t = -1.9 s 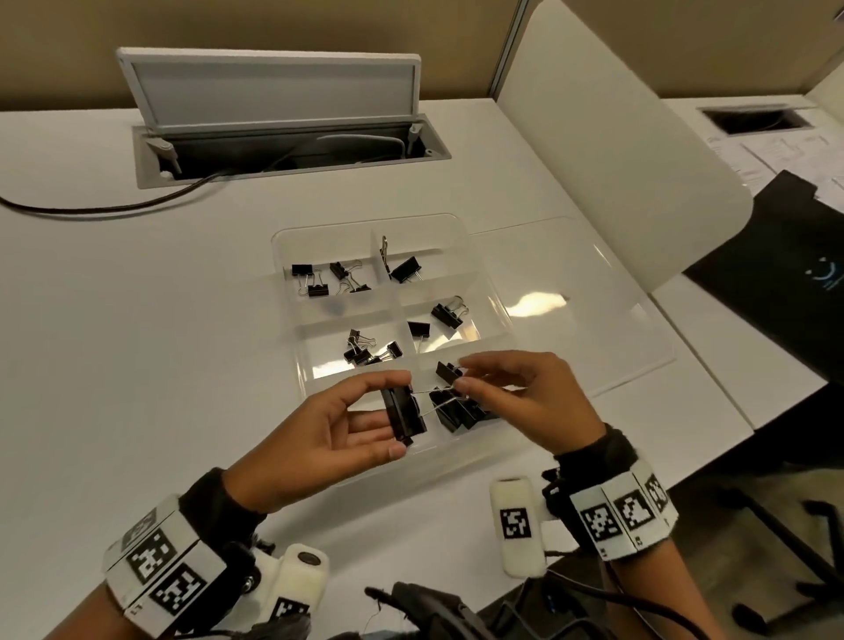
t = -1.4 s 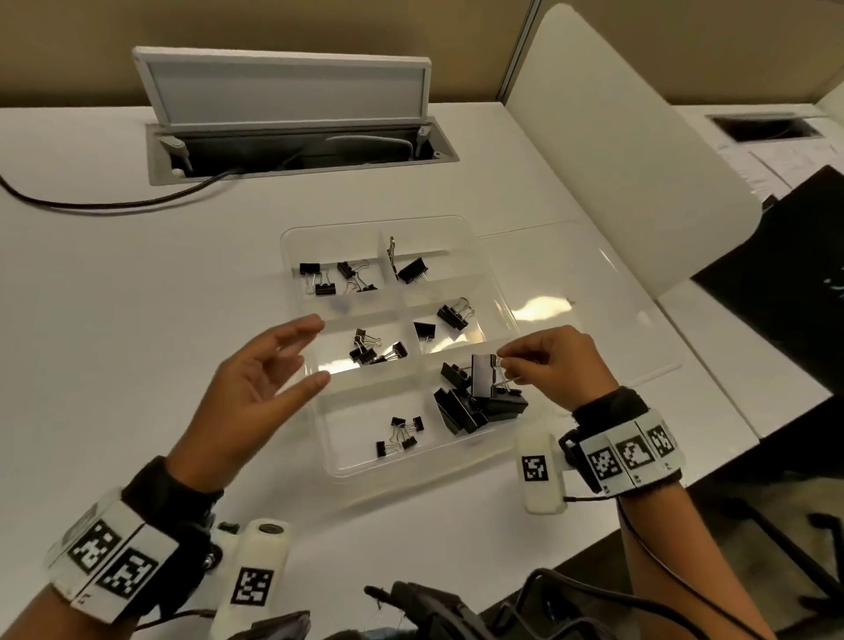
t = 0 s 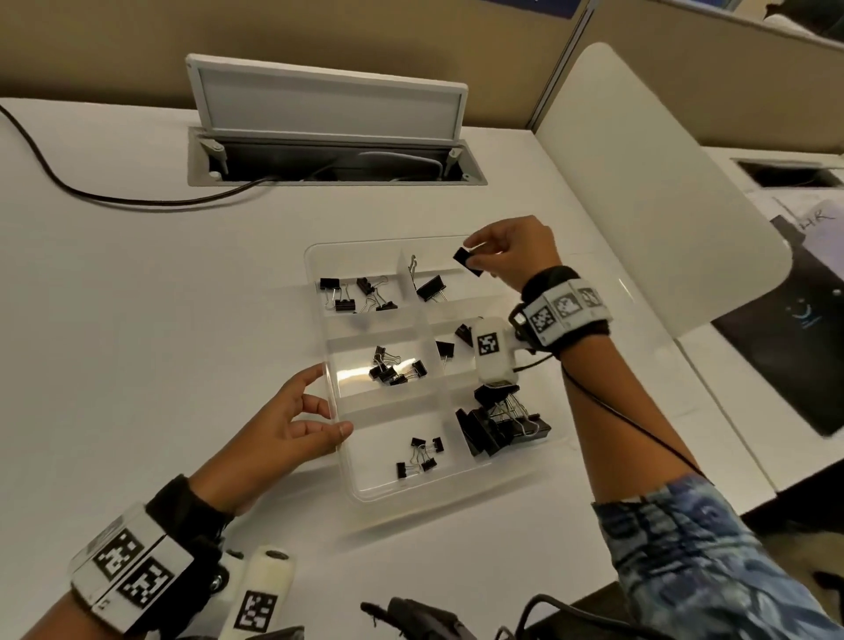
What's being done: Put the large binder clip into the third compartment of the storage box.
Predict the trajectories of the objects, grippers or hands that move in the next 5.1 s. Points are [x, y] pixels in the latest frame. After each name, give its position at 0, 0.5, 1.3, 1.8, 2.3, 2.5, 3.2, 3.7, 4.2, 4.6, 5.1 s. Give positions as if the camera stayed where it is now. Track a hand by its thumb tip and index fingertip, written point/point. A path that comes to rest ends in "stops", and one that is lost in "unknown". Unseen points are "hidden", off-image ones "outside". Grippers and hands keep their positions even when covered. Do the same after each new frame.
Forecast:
medium black binder clip: [468, 260] [452, 271] [431, 287] stops
large black binder clip: [470, 431] [470, 431] [468, 432] [466, 427] [473, 430] [471, 432] [476, 415] [494, 368] [467, 385] stops
large black binder clip: hidden hidden hidden hidden hidden hidden hidden [503, 390] [514, 391] [514, 377] [487, 416]
right hand: [468, 259]/[464, 243] [427, 286]/[399, 262] [477, 452]/[461, 410] [468, 445]/[440, 396] [478, 428]/[480, 414] [473, 428]/[471, 418] [492, 400]/[478, 383] [527, 363]/[513, 331] [525, 370]/[512, 353] [535, 367]/[520, 351] [502, 413]/[486, 393]

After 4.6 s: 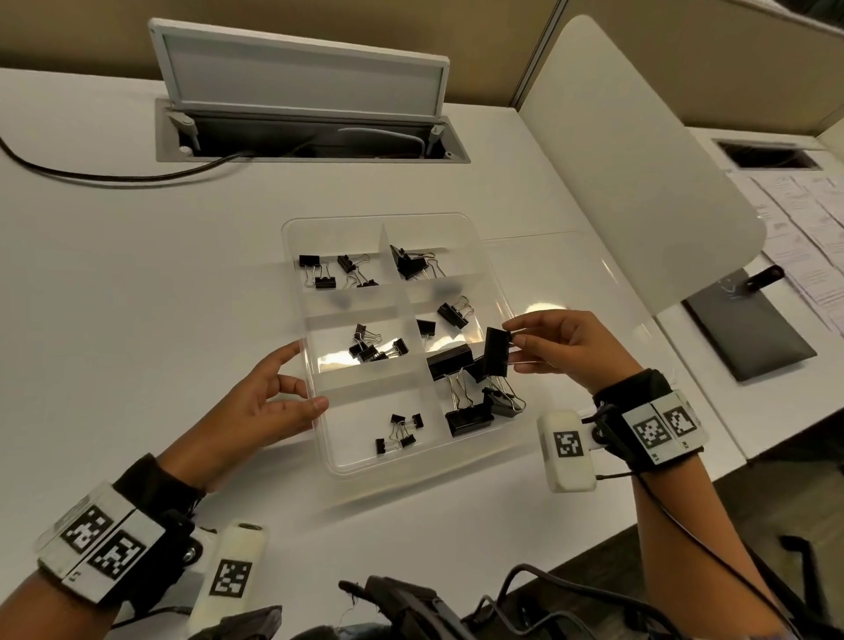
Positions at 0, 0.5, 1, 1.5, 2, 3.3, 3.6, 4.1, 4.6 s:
large black binder clip: [450, 362] [450, 362] [451, 363] [383, 362] [318, 347] [298, 378] [301, 373] [334, 351] [331, 417]
large black binder clip: [496, 352] [469, 392] [467, 396] [403, 415] [366, 349] hidden hidden hidden hidden
left hand: [319, 409]/[311, 335] [319, 410]/[311, 334] [318, 409]/[311, 333] [353, 370]/[379, 332] [295, 354]/[319, 322] [261, 342]/[318, 354] [271, 360]/[316, 348] [306, 356]/[338, 327] [317, 348]/[390, 402]
right hand: [517, 341]/[502, 326] [485, 388]/[469, 369] [448, 392]/[448, 352] [391, 397]/[377, 338] [380, 327]/[369, 282] [323, 360]/[305, 339] [333, 351]/[327, 311] [378, 389]/[366, 341] [389, 363]/[366, 339]

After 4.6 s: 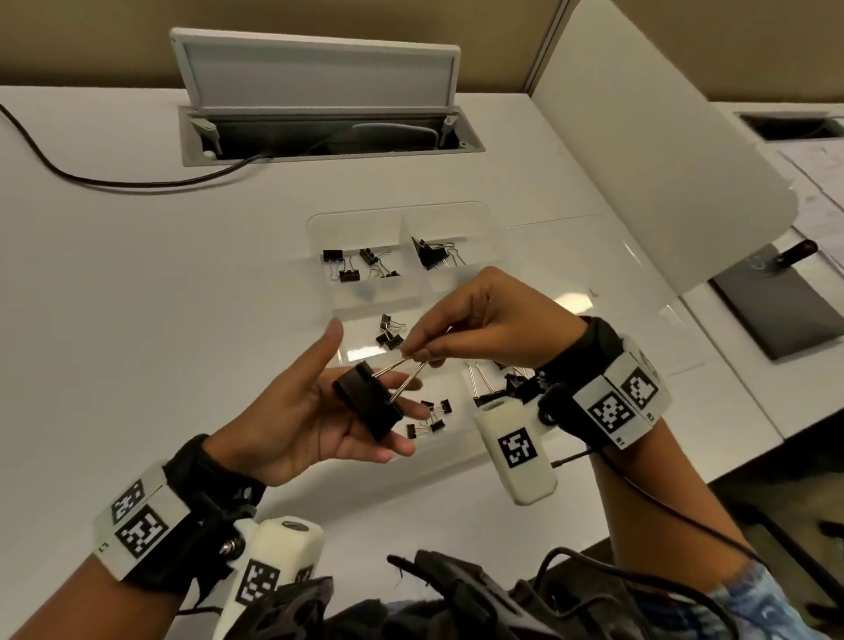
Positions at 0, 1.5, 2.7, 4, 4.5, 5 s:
large black binder clip: [368, 400] [358, 388] [347, 379] [332, 381] [344, 383] [343, 383]
left hand: [355, 331]/[423, 384] [346, 337]/[396, 365] [326, 320]/[394, 349] [295, 333]/[364, 336] [310, 342]/[373, 344] [309, 344]/[368, 344]
right hand: [421, 347]/[397, 324] [503, 400]/[495, 376] [354, 369]/[349, 347] [477, 310]/[468, 294] [509, 385]/[491, 350] [509, 374]/[504, 339]

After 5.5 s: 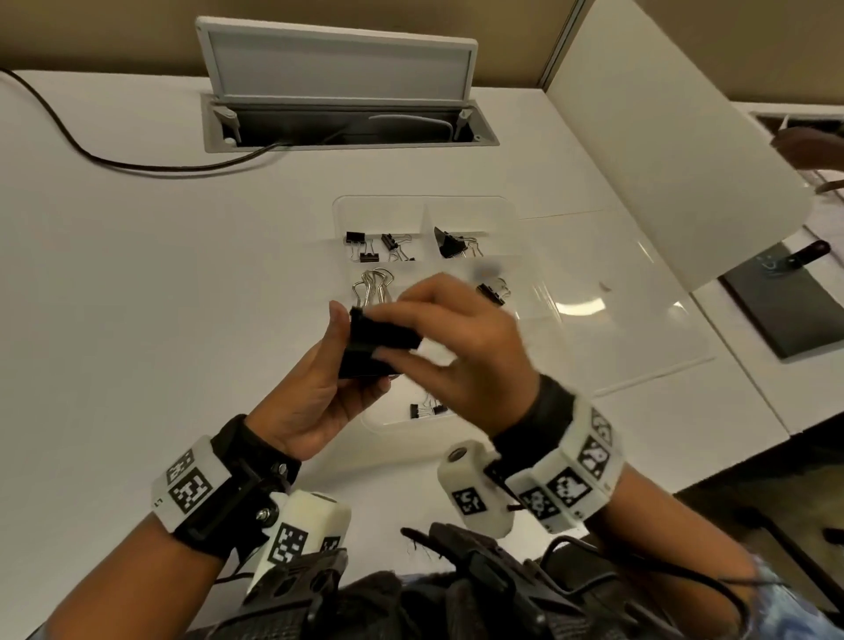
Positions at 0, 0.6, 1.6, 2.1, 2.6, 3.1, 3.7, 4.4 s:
large black binder clip: [368, 362] [352, 368] [360, 357] [361, 358] [368, 363] [357, 361] [381, 382] [484, 330]
large black binder clip: [385, 330] [355, 336] [414, 402] stops
large black binder clip: [497, 388] [497, 388] [497, 388] [498, 386] [382, 341] [363, 342] [383, 371] [501, 332]
left hand: [335, 301]/[400, 322] [325, 312]/[383, 325] [339, 313]/[386, 313] [343, 315]/[389, 315] [335, 310]/[404, 323] [318, 307]/[394, 319] [364, 333]/[421, 348] [352, 297]/[411, 321]
right hand: [389, 341]/[379, 302] [376, 361]/[367, 325] [491, 342]/[484, 336] [498, 390]/[492, 374] [395, 352]/[392, 311] [360, 385]/[369, 325] [380, 348]/[406, 268] [517, 302]/[513, 291]

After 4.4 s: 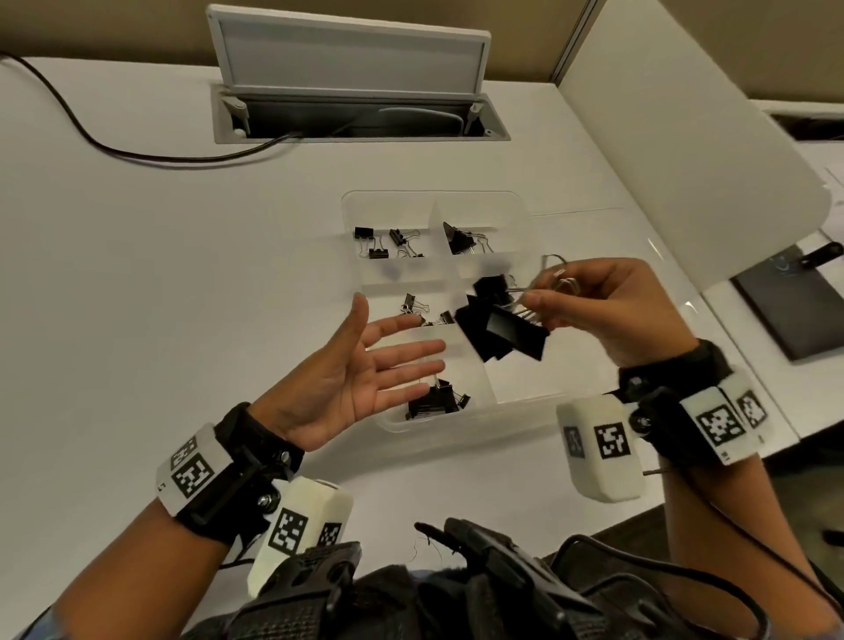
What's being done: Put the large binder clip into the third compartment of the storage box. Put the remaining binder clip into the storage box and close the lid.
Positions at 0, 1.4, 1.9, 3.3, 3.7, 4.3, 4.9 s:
large black binder clip: [498, 329] hidden [524, 366] hidden hidden hidden hidden
large black binder clip: [431, 400] [431, 400] [431, 400] [518, 377] hidden hidden hidden
smaller black binder clip: hidden hidden hidden hidden outside outside [64, 392]
left hand: [368, 293]/[423, 318] [363, 310]/[402, 318] [360, 311]/[399, 318] [330, 322]/[370, 326] [123, 347]/[158, 337] outside outside
right hand: [533, 301]/[529, 290] [463, 375]/[463, 348] [519, 327]/[515, 310] [523, 380]/[532, 363] [369, 356]/[366, 323] outside [36, 400]/[51, 401]

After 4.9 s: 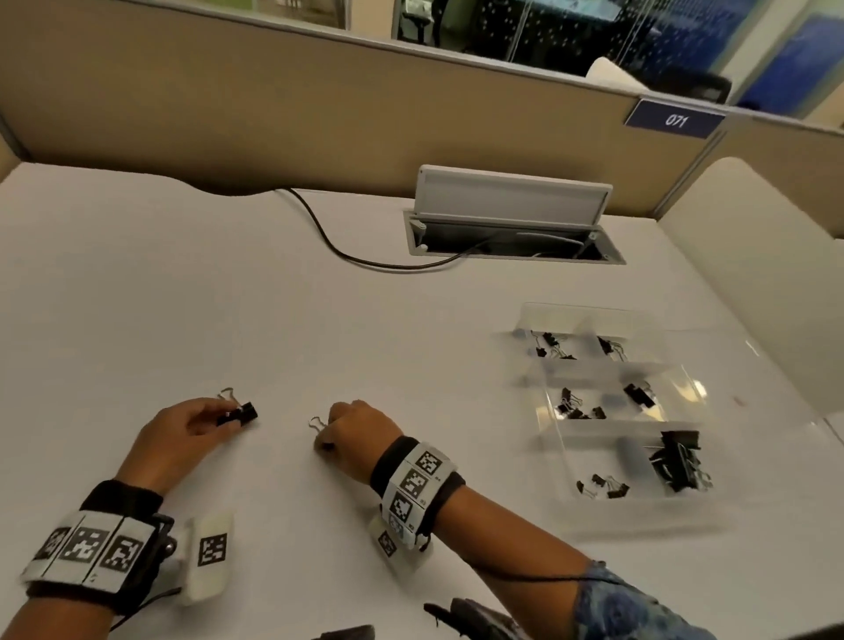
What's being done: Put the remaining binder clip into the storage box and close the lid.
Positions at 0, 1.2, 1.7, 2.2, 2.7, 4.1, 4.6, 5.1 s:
clear plastic storage box: [613, 409] [613, 409] [613, 409] [613, 409] [613, 409] [613, 411] [539, 409] [435, 404]
medium black binder clip: [237, 414] [576, 451] [652, 396] [632, 335] [619, 355] stops
smaller black binder clip: [324, 435] [592, 436] [701, 394] [671, 344] [690, 372] [657, 413] stops
left hand: [238, 422]/[242, 408] [552, 465]/[565, 452] [603, 432]/[598, 399] [610, 433]/[553, 394] [601, 436]/[557, 410] [593, 463]/[543, 418] [469, 468]/[460, 425] [347, 473]/[345, 428]
right hand: [328, 439]/[326, 441] [588, 420]/[567, 410] [680, 366]/[664, 378] [654, 328]/[643, 338] [677, 365]/[660, 352] [718, 470]/[706, 448] [645, 461]/[638, 436] [545, 442]/[537, 421]

